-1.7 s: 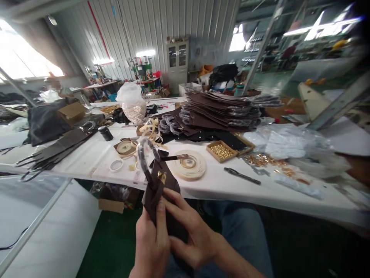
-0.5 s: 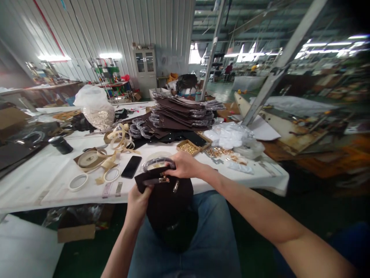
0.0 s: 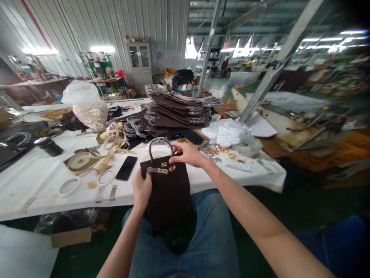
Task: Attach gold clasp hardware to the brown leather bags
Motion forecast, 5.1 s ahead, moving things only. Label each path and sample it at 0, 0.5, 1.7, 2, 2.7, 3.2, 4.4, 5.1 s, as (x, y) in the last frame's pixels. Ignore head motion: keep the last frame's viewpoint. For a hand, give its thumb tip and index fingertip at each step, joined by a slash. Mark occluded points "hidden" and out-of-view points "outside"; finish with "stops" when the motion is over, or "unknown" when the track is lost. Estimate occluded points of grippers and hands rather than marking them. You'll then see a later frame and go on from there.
brown leather bag panel with handle: (167, 189) (169, 192) (170, 183) (169, 184) (169, 187) (167, 187) (158, 192) (158, 192)
small gold clasp fitting: hidden hidden hidden hidden (233, 152) (165, 168) (151, 178) (151, 179)
left hand: (150, 169)/(150, 170) (146, 168)/(152, 170) (150, 169)/(154, 176) (149, 171)/(152, 182) (150, 171)/(152, 181) (149, 171)/(155, 178) (145, 176)/(149, 186) (146, 178)/(150, 186)
right hand: (171, 164)/(169, 149) (181, 162)/(181, 152) (223, 158)/(226, 159) (222, 159)/(228, 159) (230, 150)/(233, 149) (167, 172)/(165, 170) (152, 177)/(149, 177) (153, 178)/(150, 179)

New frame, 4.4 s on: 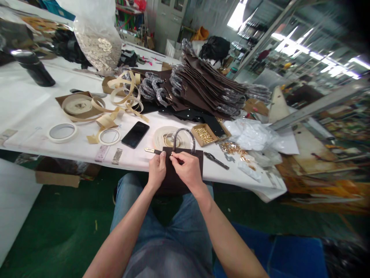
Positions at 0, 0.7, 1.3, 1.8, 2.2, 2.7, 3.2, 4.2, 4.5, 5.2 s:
brown leather bag panel with handle: (175, 174) (175, 174) (176, 175) (176, 170) (181, 175) (183, 174) (184, 174) (180, 177) (180, 174) (182, 177)
small gold clasp fitting: hidden hidden hidden hidden hidden hidden (249, 156) (201, 158) stops
left hand: (164, 152)/(163, 164) (164, 154)/(165, 164) (167, 157)/(169, 162) (167, 153)/(168, 157) (175, 151)/(169, 149) (180, 156)/(173, 155) (177, 158)/(173, 156) (172, 162)/(167, 159) (175, 160)/(170, 156) (173, 166)/(170, 162)
right hand: (172, 156)/(168, 155) (172, 156)/(168, 156) (171, 156)/(167, 159) (171, 155)/(168, 157) (180, 157)/(174, 154) (250, 158)/(251, 160) (251, 154)/(253, 157) (204, 163)/(202, 155) (187, 181)/(184, 166) (205, 158)/(200, 154)

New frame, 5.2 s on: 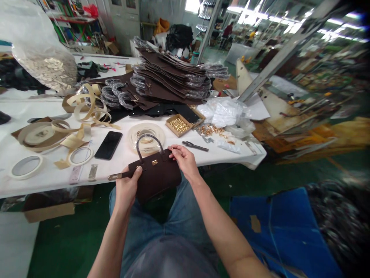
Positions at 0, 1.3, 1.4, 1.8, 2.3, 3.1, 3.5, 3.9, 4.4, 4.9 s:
small gold clasp fitting: (171, 152) (171, 156) (171, 156) (173, 157) (183, 161) (176, 170) (177, 168) (177, 168) (174, 158) (174, 159)
right hand: (174, 149)/(171, 147) (172, 157)/(171, 158) (172, 157)/(171, 158) (173, 159)/(170, 154) (185, 158)/(182, 156) (175, 172)/(179, 169) (176, 170)/(180, 168) (176, 170)/(180, 168) (176, 161)/(172, 154) (177, 160)/(172, 160)

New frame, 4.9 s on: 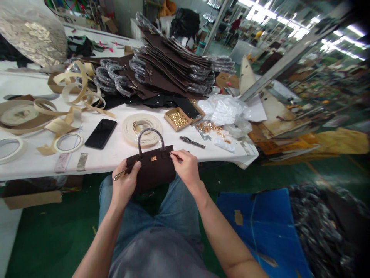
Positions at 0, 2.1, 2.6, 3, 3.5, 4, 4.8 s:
brown leather bag panel with handle: (154, 169) (151, 177) (151, 179) (150, 178) (148, 178) (145, 176) (208, 192)
left hand: (140, 162)/(140, 160) (134, 173)/(134, 167) (133, 174)/(132, 168) (133, 173)/(133, 167) (133, 172)/(131, 166) (129, 172)/(128, 165) (130, 271)/(192, 168)
right hand: (174, 155)/(169, 154) (166, 168)/(172, 153) (167, 164)/(167, 160) (164, 160)/(166, 158) (163, 157)/(162, 156) (154, 181)/(162, 171) (200, 195)/(215, 181)

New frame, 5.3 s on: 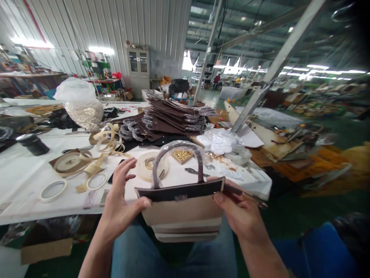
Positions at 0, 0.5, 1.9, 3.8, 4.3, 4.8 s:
brown leather bag panel with handle: (182, 208) (168, 210) (159, 190) (156, 187) (155, 188) (155, 186)
small silver backing plate: hidden hidden hidden hidden (207, 163) (143, 166)
left hand: (152, 199)/(138, 165) (151, 217)/(154, 201) (142, 167)/(139, 169) stops
right hand: (212, 191)/(209, 180) (183, 170)/(180, 168) (167, 161)/(169, 165) (213, 167)/(212, 167) (209, 162)/(208, 158) (148, 166)/(141, 168)

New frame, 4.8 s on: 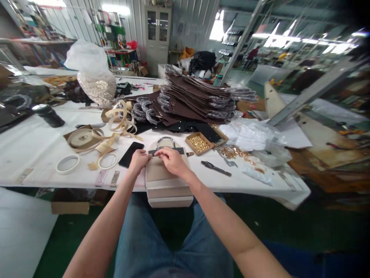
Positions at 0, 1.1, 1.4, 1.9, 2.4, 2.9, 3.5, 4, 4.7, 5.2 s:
small silver backing plate: (156, 154) (152, 156) (152, 156) (152, 156) (154, 152) (151, 155) stops
right hand: (163, 155)/(154, 156) (153, 158)/(151, 154) (153, 157)/(151, 154) (153, 157)/(151, 155) (156, 152)/(151, 151) (152, 155)/(151, 154) stops

